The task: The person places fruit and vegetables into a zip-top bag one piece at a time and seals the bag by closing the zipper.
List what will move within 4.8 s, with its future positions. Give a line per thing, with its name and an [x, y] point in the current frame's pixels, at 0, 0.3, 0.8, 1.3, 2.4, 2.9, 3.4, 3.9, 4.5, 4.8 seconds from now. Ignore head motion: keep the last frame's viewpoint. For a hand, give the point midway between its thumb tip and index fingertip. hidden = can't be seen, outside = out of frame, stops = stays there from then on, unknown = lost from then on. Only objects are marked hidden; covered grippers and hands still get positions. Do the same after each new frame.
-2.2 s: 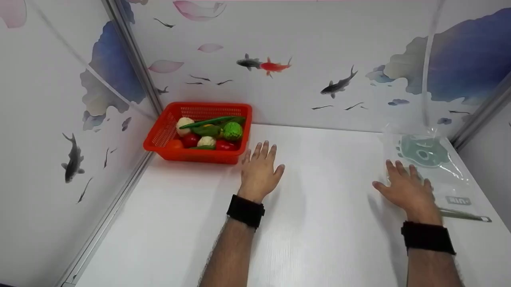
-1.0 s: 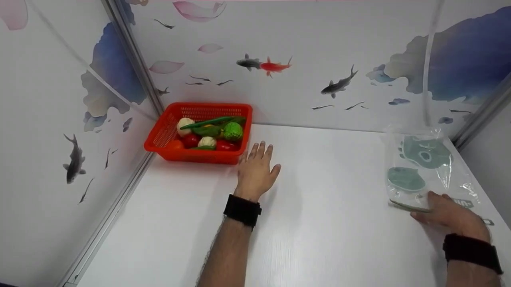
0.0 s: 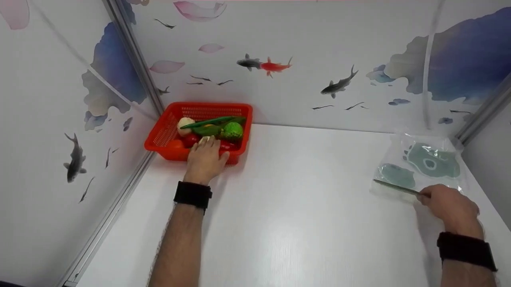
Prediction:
red plastic basket: [201, 133] [201, 133] [202, 134] [208, 139] [226, 149] [229, 150] [232, 151] [235, 157] stops
clear zip-top bag: [428, 169] [427, 168] [430, 174] [418, 175] [407, 173] [410, 179] [410, 177] [401, 184] [392, 187] [390, 186]
small green cabbage: [232, 131] [232, 131] [232, 131] [232, 131] [232, 131] [232, 131] [232, 131] [232, 131] [232, 131] [276, 154]
left hand: [228, 148] [225, 153] [231, 154] [240, 161] [266, 173] [268, 174] [272, 176] [277, 185] [282, 158] [280, 156]

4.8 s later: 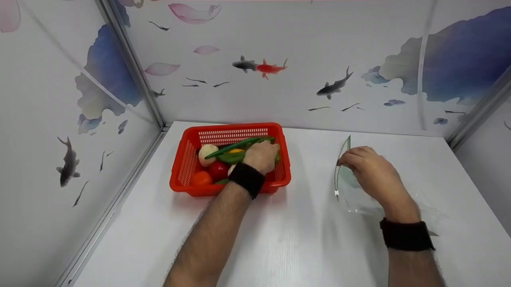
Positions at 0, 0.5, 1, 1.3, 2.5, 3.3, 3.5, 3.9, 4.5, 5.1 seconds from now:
clear zip-top bag: [386, 187] [387, 187] [383, 186] [381, 187] [376, 184] [372, 180] [372, 183] [372, 177] [380, 173] [381, 172]
small green cabbage: [271, 156] [271, 147] [314, 145] [333, 147] [336, 179] [336, 165] [333, 177] [398, 200] stops
left hand: [276, 158] [276, 154] [311, 143] [330, 145] [343, 181] [341, 164] [338, 164] [312, 152] [279, 163] [269, 174]
right hand: [345, 167] [349, 166] [345, 166] [345, 172] [367, 151] [357, 154] [361, 152] [372, 146] [379, 145] [378, 146]

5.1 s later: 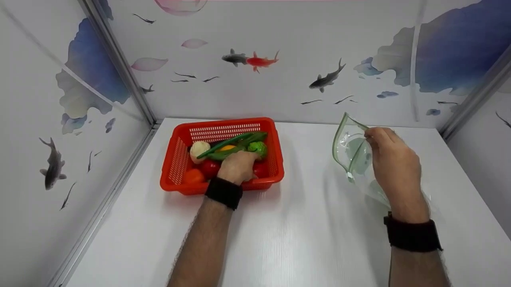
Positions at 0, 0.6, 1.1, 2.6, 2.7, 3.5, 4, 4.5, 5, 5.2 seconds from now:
clear zip-top bag: [374, 166] [375, 166] [373, 168] [361, 177] [361, 177] [359, 176] [356, 171] stops
red bell pepper: [259, 170] [259, 167] [266, 154] [305, 148] [307, 149] [313, 164] [357, 189] hidden hidden hidden
left hand: [262, 170] [261, 169] [271, 153] [310, 149] [313, 150] [323, 167] [317, 162] [289, 151] [269, 155] [262, 156]
right hand: [371, 139] [370, 139] [367, 140] [335, 149] [334, 149] [342, 144] [354, 140] [358, 138] stops

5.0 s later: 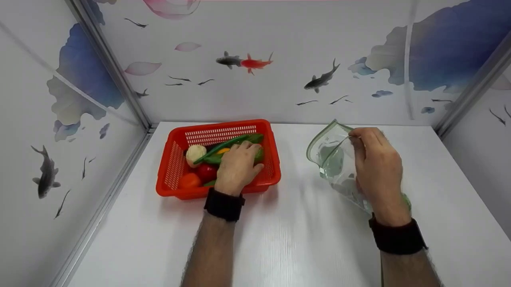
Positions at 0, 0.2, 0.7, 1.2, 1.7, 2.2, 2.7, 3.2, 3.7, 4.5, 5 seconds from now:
stubby green pepper: [215, 159] [215, 159] [226, 158] hidden hidden hidden [247, 127] [266, 128] [286, 134] [305, 148] [306, 156]
left hand: [265, 157] [259, 158] [251, 160] [246, 159] [243, 158] [243, 144] [253, 128] [272, 127] [290, 132] [308, 149] [312, 158]
right hand: [355, 139] [354, 138] [352, 139] [352, 139] [352, 139] [353, 139] [352, 139] [351, 139] [346, 139] stops

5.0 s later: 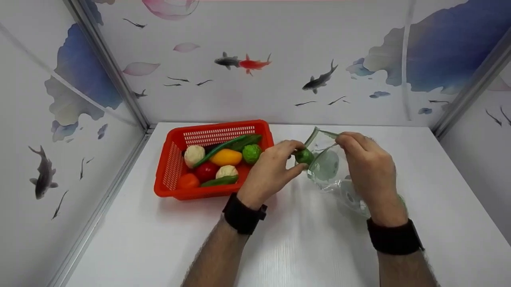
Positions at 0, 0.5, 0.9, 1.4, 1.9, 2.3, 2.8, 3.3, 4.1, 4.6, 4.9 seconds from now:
stubby green pepper: [303, 156] [301, 161] [342, 190] stops
cream ridged round vegetable: [227, 173] [227, 173] [227, 173] [227, 173] [227, 173] [227, 173] [233, 174] [232, 172] [233, 172] [236, 162] [246, 146]
left hand: [310, 159] [302, 161] [303, 159] [267, 163] [237, 173] [228, 175] [230, 176] [235, 171] [238, 172] [245, 161] [255, 148]

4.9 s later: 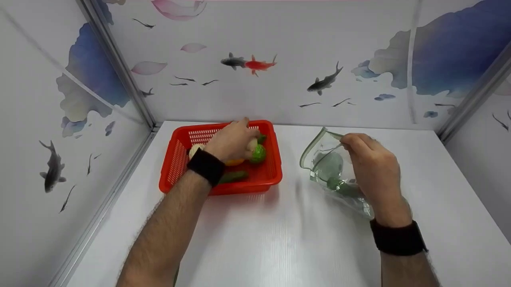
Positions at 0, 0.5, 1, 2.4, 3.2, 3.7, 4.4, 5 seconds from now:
cream ridged round vegetable: [250, 145] [268, 141] [286, 147] [338, 174] stops
left hand: [259, 147] [277, 141] [297, 148] [317, 157] [273, 162] [246, 161] [213, 176] [203, 180]

